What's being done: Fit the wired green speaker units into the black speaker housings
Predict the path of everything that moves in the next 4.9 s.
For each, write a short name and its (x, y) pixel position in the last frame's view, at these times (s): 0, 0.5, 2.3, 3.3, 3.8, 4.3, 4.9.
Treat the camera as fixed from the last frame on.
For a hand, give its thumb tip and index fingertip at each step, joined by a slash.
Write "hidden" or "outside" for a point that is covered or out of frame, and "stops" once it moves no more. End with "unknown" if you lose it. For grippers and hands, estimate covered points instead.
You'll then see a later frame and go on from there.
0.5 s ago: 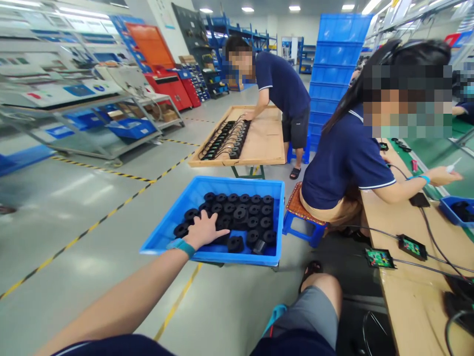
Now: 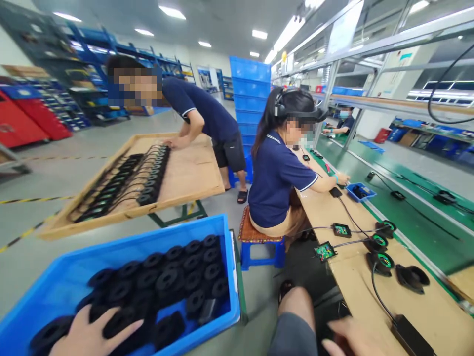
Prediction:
black speaker housing: hidden (198, 295) outside outside outside outside outside

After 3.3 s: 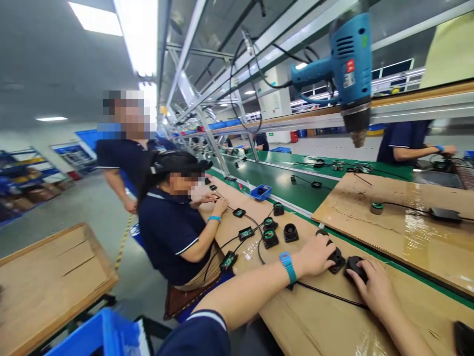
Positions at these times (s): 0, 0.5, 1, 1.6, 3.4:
black speaker housing: (355, 267) (350, 278) (356, 277) (358, 277) (359, 282)
black speaker housing: (335, 260) (331, 271) (333, 264) stops
left hand: (335, 267)/(334, 253) (331, 271)/(333, 265) (294, 237)/(291, 242) (311, 263)/(308, 258) (320, 301)/(313, 303)
right hand: (350, 271)/(356, 269) (350, 279)/(350, 274) (348, 280)/(353, 278) (350, 278)/(362, 285) (373, 268)/(380, 274)

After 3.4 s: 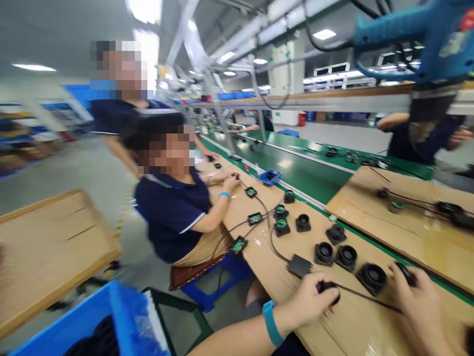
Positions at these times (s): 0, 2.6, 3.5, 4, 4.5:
black speaker housing: (373, 278) (373, 278) (396, 354) (381, 318) (370, 322)
wired green speaker unit: (396, 207) (396, 207) (466, 334) (439, 340) (376, 321)
right hand: (388, 265)/(393, 269) (399, 220)/(406, 215) outside (430, 342)/(439, 325) (375, 332)/(377, 307)

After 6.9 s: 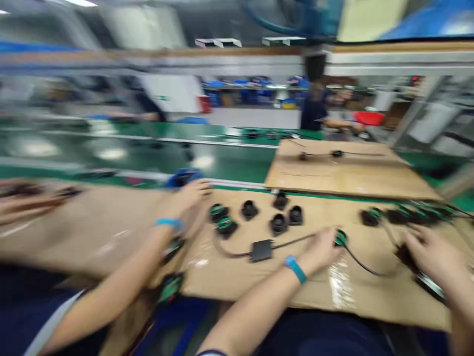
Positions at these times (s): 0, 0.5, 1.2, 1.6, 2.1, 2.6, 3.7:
black speaker housing: (339, 239) (350, 211) stops
black speaker housing: (295, 215) (295, 215) (305, 209) (307, 211) (308, 210) (307, 220) (306, 217)
wired green speaker unit: (340, 237) (349, 210) (360, 213) stops
wired green speaker unit: (303, 156) (303, 156) (303, 156) (303, 156) (299, 171) (304, 180) (306, 213)
left hand: (345, 251)/(343, 234) (355, 218)/(353, 200) (307, 213)/(308, 201) (308, 214)/(305, 202) (309, 213)/(307, 203) (311, 223)/(306, 212) (305, 223)/(305, 206)

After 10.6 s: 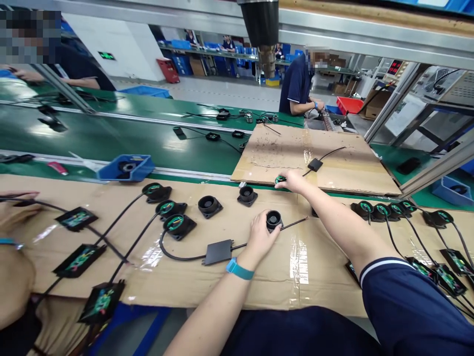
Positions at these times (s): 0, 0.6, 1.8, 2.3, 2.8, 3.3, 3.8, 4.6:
black speaker housing: (273, 221) (272, 218) (263, 217) (267, 217) (267, 216) (265, 218) (276, 212) (276, 214)
wired green speaker unit: (280, 180) (277, 187) (280, 212) stops
left hand: (278, 225)/(272, 212) (277, 224)/(270, 211) (268, 222)/(261, 208) (272, 222)/(268, 207) (268, 222)/(279, 208) (274, 225)/(272, 205) (282, 214)/(286, 210) (281, 215)/(283, 213)
right hand: (275, 186)/(280, 183) (275, 190)/(277, 186) (287, 214)/(286, 216) (280, 216)/(280, 209) (278, 216)/(277, 210) (283, 212)/(284, 216) stops

